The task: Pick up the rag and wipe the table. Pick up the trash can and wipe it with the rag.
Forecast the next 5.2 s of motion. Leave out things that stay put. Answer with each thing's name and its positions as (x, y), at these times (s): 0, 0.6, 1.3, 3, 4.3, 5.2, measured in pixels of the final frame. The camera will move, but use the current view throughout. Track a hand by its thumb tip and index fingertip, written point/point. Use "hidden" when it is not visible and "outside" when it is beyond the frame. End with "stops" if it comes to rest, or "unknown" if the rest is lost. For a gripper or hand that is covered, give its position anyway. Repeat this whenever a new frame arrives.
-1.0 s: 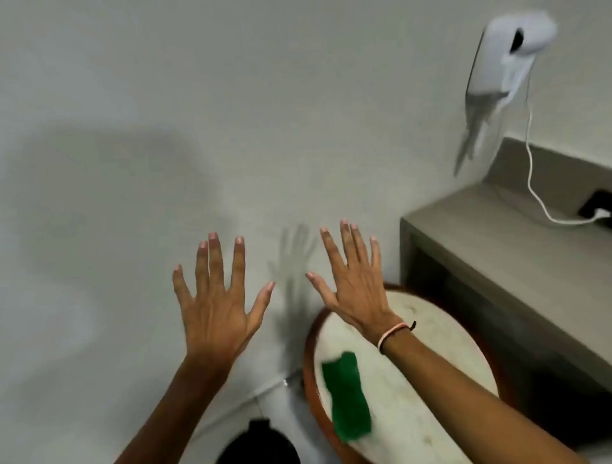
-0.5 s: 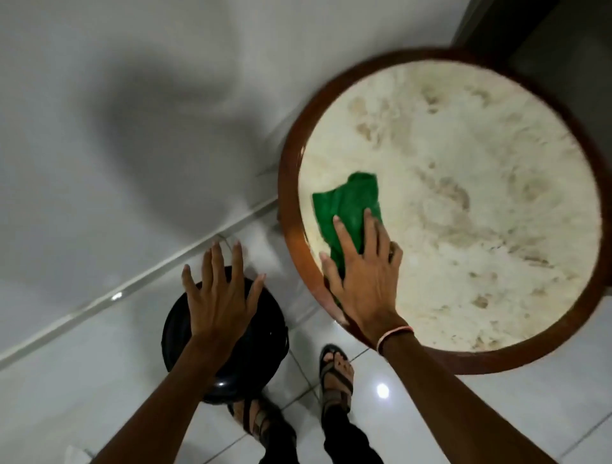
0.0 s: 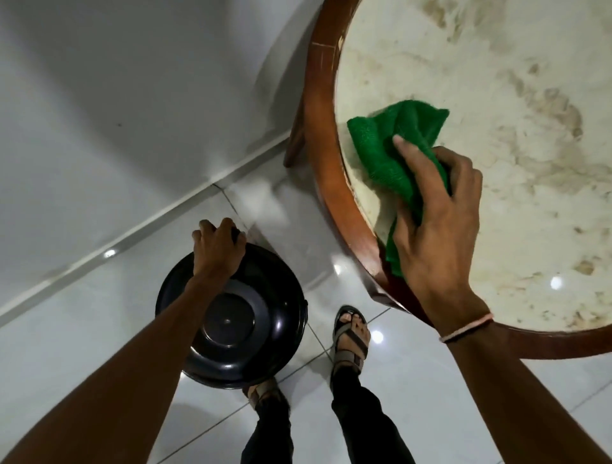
green rag: (402, 158) (182, 382) (175, 364) hidden hidden (260, 338)
black pedal trash can: (232, 316) (191, 386) (180, 386) hidden hidden (191, 419)
left hand: (241, 235)/(229, 233) (151, 404)/(140, 380) (139, 410)/(136, 385) unknown
right hand: (401, 191)/(404, 141) (188, 395)/(180, 376) (190, 384)/(180, 368) unknown

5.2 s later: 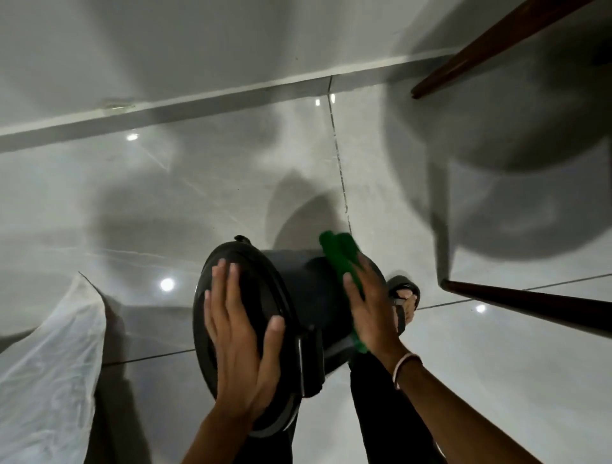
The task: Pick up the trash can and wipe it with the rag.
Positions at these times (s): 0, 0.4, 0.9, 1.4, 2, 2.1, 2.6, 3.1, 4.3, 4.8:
green rag: (344, 268) (299, 278) (299, 270) (280, 285) (301, 293) (312, 292) (297, 292) (274, 310) (333, 292) (455, 233)
black pedal trash can: (287, 320) (294, 332) (288, 334) (282, 351) (284, 361) (284, 361) (280, 362) (267, 372) (273, 377) (281, 254)
left hand: (273, 311)/(240, 262) (264, 318)/(249, 276) (247, 332)/(239, 287) (255, 367)/(236, 322) (222, 311)/(220, 282) (220, 282)/(237, 278) (234, 303)/(241, 308) (257, 350)/(252, 347) (273, 335)/(265, 334) (257, 144)/(228, 165)
right hand: (345, 272)/(344, 251) (305, 298)/(293, 268) (307, 283)/(298, 263) (290, 305)/(281, 284) (309, 314)/(302, 293) (318, 308)/(312, 288) (305, 316)/(299, 288) (286, 333)/(274, 304) (329, 286)/(328, 276) unknown

